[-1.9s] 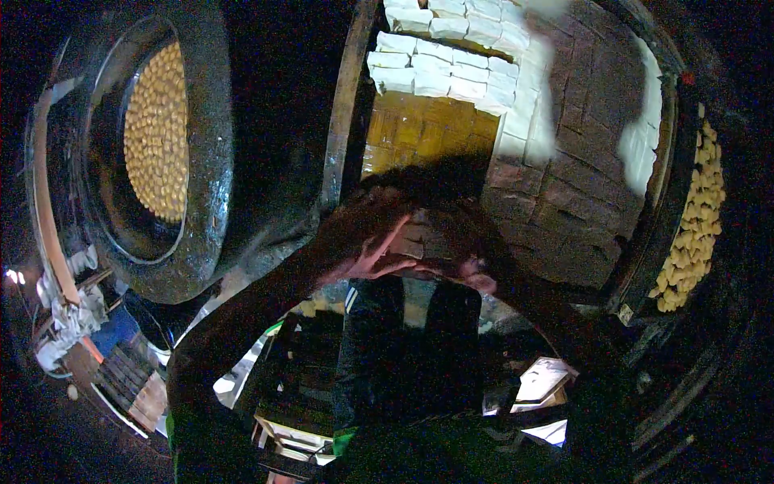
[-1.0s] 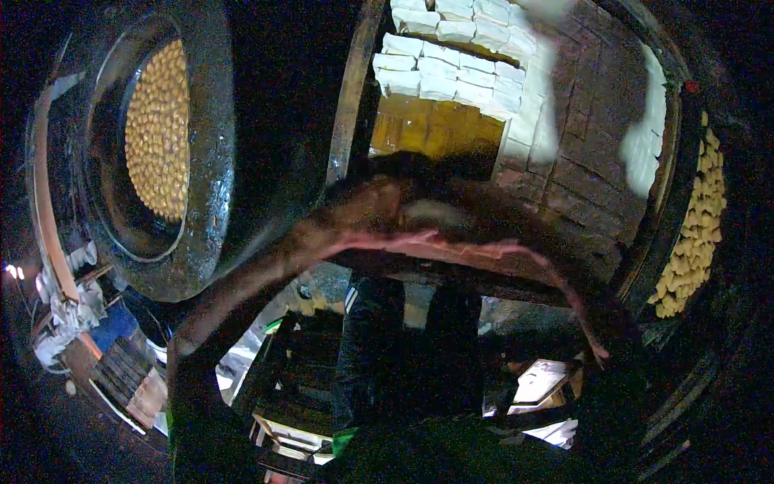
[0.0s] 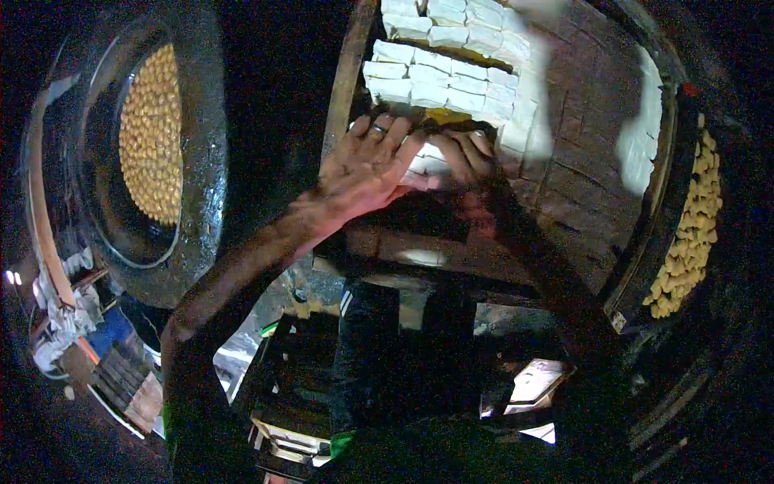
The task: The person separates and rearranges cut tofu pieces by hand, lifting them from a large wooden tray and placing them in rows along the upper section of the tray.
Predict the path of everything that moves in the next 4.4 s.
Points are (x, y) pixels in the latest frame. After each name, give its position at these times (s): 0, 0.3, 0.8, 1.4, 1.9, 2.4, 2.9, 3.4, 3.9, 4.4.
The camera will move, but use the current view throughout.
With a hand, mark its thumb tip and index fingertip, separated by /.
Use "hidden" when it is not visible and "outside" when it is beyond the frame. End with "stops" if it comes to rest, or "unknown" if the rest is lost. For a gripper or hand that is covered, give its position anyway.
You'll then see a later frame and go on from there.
left hand: (420, 182)/(418, 134) (432, 193)/(442, 131) (449, 191)/(458, 139) (449, 198)/(460, 138) (438, 193)/(449, 136) (438, 182)/(447, 136) (364, 184)/(387, 118) (368, 168)/(387, 127) (368, 260)/(373, 243) (365, 237)/(368, 225)
right hand: (424, 182)/(438, 132) (463, 192)/(480, 128) (477, 168)/(477, 140) (494, 157)/(482, 131) (478, 165)/(473, 140) (479, 180)/(475, 153) (446, 172)/(441, 129) (409, 154)/(410, 120) (389, 262)/(389, 223) (386, 249)/(382, 214)

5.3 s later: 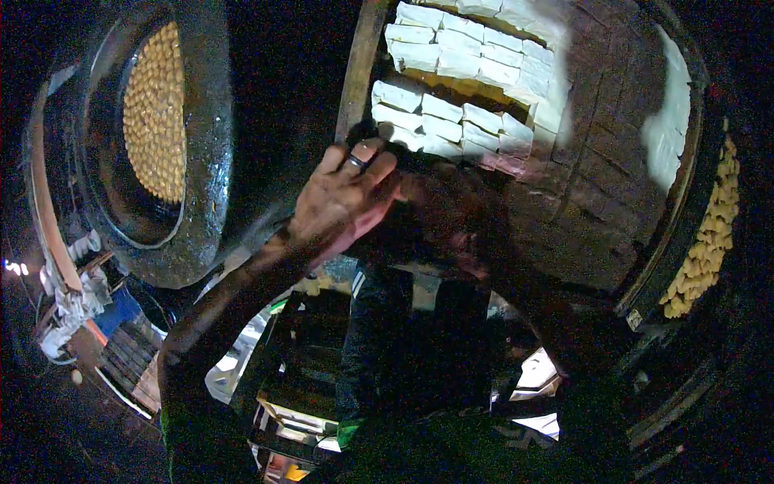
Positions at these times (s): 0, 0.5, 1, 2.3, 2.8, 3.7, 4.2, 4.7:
short strip of white tofu pieces: (399, 194) (405, 167) (413, 153) (414, 162) stops
short strip of white tofu pieces: (467, 236) (467, 236) (467, 236) (457, 236) (472, 210) (480, 192) (482, 180) (486, 177)
left hand: (383, 195)/(391, 174) (385, 183)/(407, 165) (388, 179)/(401, 164) (440, 241)/(448, 230) (435, 234)/(455, 221) (464, 214)/(478, 196) (466, 199)/(480, 175) (470, 200)/(482, 181)
right hand: (422, 224)/(418, 186) (425, 215)/(420, 179) (433, 207)/(428, 172) (468, 241)/(465, 212) (479, 242)/(477, 213) (491, 231)/(490, 204) (498, 233)/(497, 208) (502, 228)/(502, 203)

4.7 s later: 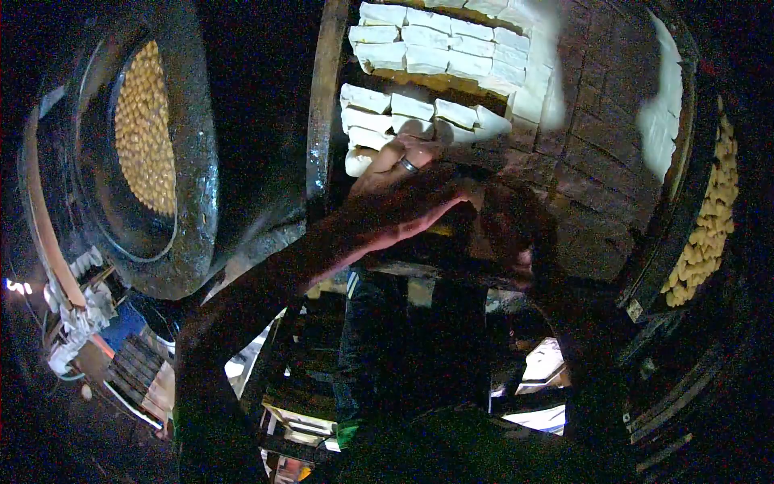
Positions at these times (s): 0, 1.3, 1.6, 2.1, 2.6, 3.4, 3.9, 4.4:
short strip of white tofu pieces: (464, 173) (462, 157) (464, 165) (467, 179) stops
left hand: (448, 199)/(458, 178) (412, 181)/(439, 159) (459, 178)/(474, 137) outside outside outside outside outside
right hand: (485, 224)/(482, 199) (495, 205)/(492, 181) (530, 193)/(530, 169) outside outside (596, 3)/outside (617, 4)/outside (620, 9)/outside

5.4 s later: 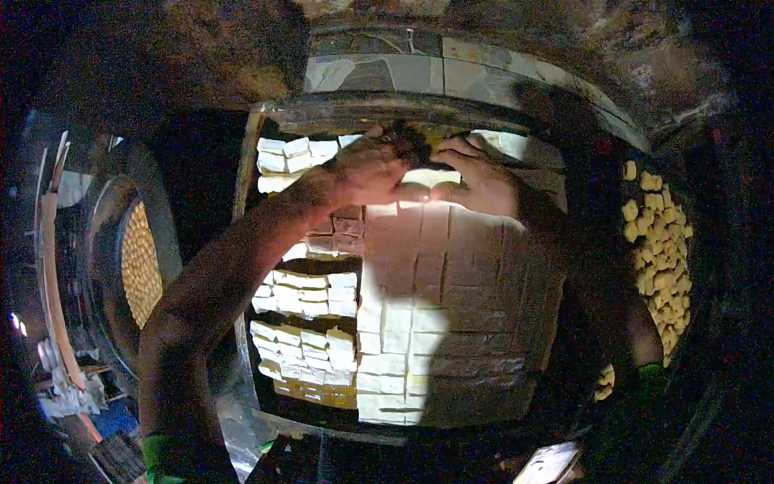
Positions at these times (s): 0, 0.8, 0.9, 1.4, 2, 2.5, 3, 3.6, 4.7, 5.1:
bunch of white tofu pieces: (426, 183) (425, 207) (425, 215) (422, 211) (419, 153) (414, 152) (405, 154) (435, 156) (418, 158) (418, 158)
bunch of white tofu pieces: (421, 223) (421, 223) (421, 223) (421, 223) (421, 223) (421, 223) (421, 223) (421, 223) (421, 223) (414, 255)
left hand: (426, 197)/(429, 157) (432, 236)/(430, 168) (425, 234)/(424, 178) (430, 237)/(427, 179) (415, 171)/(418, 122) (401, 176)/(403, 125) (382, 169)/(386, 117) (448, 181)/(449, 129) (401, 219)/(407, 209) (413, 208)/(405, 204)
right hand: (435, 200)/(435, 163) (434, 236)/(435, 179) (439, 231)/(438, 187) (446, 205)/(446, 182) (429, 175)/(427, 120) (424, 175)/(421, 117) (411, 178)/(408, 127) (471, 178)/(460, 129) (428, 237)/(435, 197) (444, 224)/(439, 202)

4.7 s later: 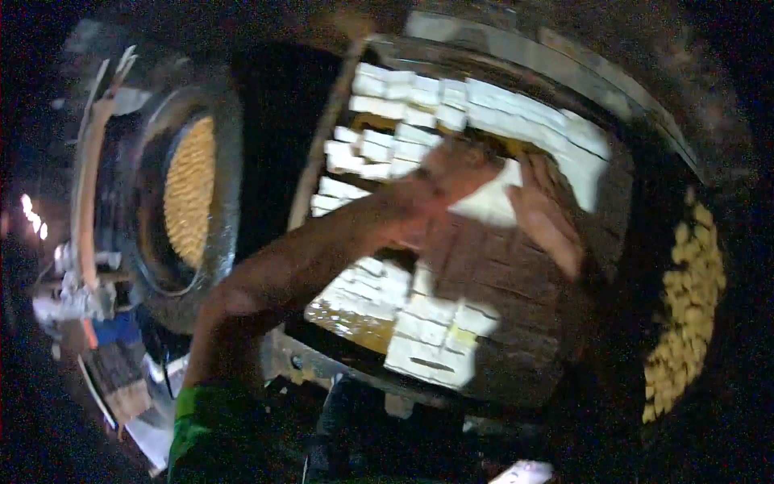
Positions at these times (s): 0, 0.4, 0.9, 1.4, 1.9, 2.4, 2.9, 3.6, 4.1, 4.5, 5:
bunch of white tofu pieces: (484, 196) (501, 180) (499, 178) (499, 191) (499, 193) (496, 194) (500, 201) (494, 224) (491, 212) (492, 215) (497, 219)
left hand: (489, 166)/(496, 159) (504, 158)/(494, 156) (499, 166)/(493, 157) (483, 191)/(506, 170) (474, 198)/(498, 175) (471, 203)/(493, 178) (482, 222)/(497, 189) (496, 226)/(486, 203) (499, 230)/(491, 186) (491, 235)/(492, 196) (495, 253)/(505, 205)
right hand: (512, 188)/(525, 155) (526, 184)/(524, 164) (524, 194)/(528, 171) (526, 208)/(522, 188) (520, 217)/(519, 186) (513, 218)/(513, 189) (506, 231)/(512, 200) (494, 242)/(502, 207) (489, 237)/(510, 204) (483, 252)/(508, 219) (490, 260)/(510, 227)

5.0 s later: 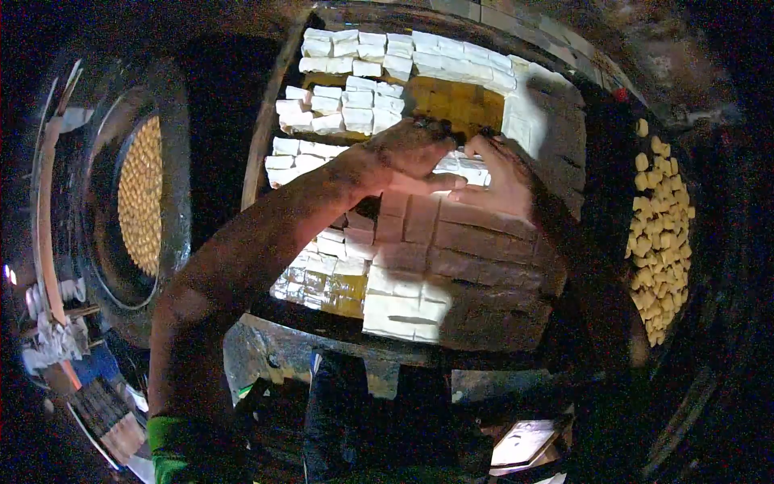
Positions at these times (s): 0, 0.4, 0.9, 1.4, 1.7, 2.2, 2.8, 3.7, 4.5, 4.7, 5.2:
bunch of white tofu pieces: (452, 171) (453, 173) (452, 184) (462, 153) (461, 104) (459, 111) (445, 106) (476, 114) (458, 112) stops
bunch of white tofu pieces: hidden hidden (434, 217) (434, 217) (434, 217) (434, 217) (434, 217) (434, 217) (437, 191) (439, 187) (445, 189)
left hand: (461, 184)/(463, 138) (455, 193)/(456, 144) (446, 198)/(456, 158) (457, 177)/(448, 129) (459, 124)/(470, 73) (442, 135)/(459, 85) (423, 124)/(447, 74) (475, 132)/(477, 89) (410, 186)/(431, 165) (423, 174)/(429, 161) (418, 185)/(440, 164)
right hand: (456, 196)/(472, 160) (459, 197)/(473, 160) (465, 194)/(467, 155) (470, 180)/(470, 139) (469, 129)/(471, 79) (463, 132)/(468, 84) (453, 129)/(454, 81) (495, 132)/(492, 93) (468, 195)/(460, 174) (469, 190)/(459, 169) (468, 206)/(465, 178)

